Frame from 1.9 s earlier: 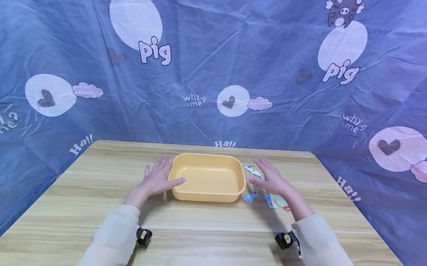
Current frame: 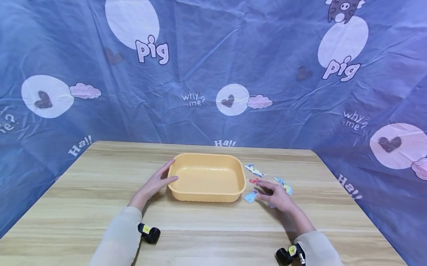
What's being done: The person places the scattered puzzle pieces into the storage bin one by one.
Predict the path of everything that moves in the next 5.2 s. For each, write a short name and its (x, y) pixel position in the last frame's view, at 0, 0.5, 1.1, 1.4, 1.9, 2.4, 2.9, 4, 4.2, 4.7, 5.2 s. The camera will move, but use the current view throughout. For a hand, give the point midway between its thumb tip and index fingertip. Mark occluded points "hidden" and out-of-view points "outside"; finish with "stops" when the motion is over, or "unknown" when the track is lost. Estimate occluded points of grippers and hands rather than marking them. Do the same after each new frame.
light blue puzzle piece: (251, 197) (251, 197) (251, 197) (251, 197) (250, 196) (250, 196) (250, 196) (251, 195) (250, 194) (254, 187) (256, 177)
right hand: (262, 191) (261, 193) (260, 194) (260, 193) (261, 194) (261, 195) (261, 195) (262, 194) (262, 193) (265, 187) (269, 178)

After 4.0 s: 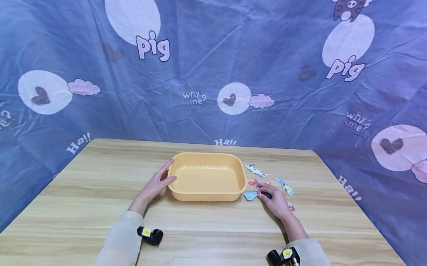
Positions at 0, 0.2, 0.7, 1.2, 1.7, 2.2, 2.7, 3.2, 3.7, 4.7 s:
light blue puzzle piece: (252, 195) (251, 194) (254, 187) (257, 178) (256, 168) (244, 158) (231, 152) (217, 150) (206, 149) (192, 157)
right hand: (262, 194) (262, 193) (266, 188) (270, 178) (269, 168) (257, 159) (242, 153) (228, 150) (217, 150) (203, 158)

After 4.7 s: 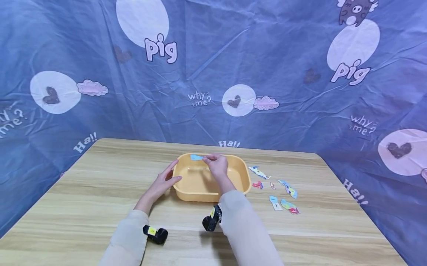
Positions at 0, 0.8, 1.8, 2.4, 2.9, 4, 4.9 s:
light blue puzzle piece: (197, 157) (192, 160) (192, 166) (191, 169) (190, 169) (192, 173) (192, 173)
right hand: (207, 158) (203, 161) (202, 166) (200, 169) (200, 170) (203, 158) (225, 152)

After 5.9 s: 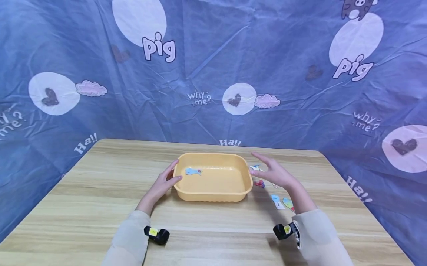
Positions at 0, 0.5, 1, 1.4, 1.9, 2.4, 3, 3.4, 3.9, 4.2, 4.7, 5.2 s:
right hand: (256, 162) (265, 174) (267, 181) (266, 183) stops

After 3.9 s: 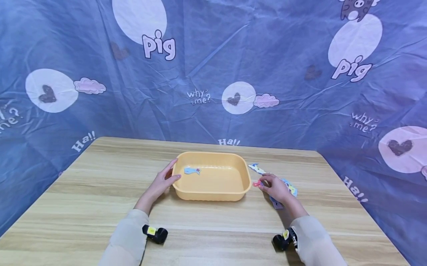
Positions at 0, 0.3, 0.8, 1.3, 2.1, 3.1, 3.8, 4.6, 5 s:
pink-red puzzle piece: (258, 183) (258, 183) (258, 184) (258, 184) (257, 185) (256, 184) (258, 176) (257, 168) (254, 161)
right hand: (264, 185) (264, 184) (264, 185) (264, 185) (263, 185) (262, 187) (264, 177) (262, 169) (258, 162)

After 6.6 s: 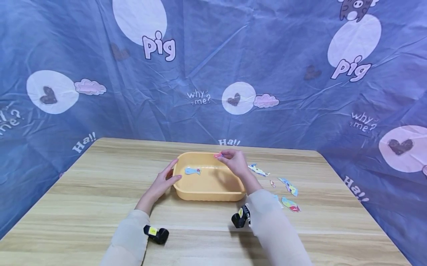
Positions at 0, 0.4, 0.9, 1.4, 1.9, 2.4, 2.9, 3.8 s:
pink-red puzzle piece: (219, 155) (215, 157) (212, 160) (210, 162) (209, 165) (208, 168) stops
right hand: (222, 157) (219, 159) (215, 161) (213, 164) (213, 167) (212, 169) (212, 170) (215, 167)

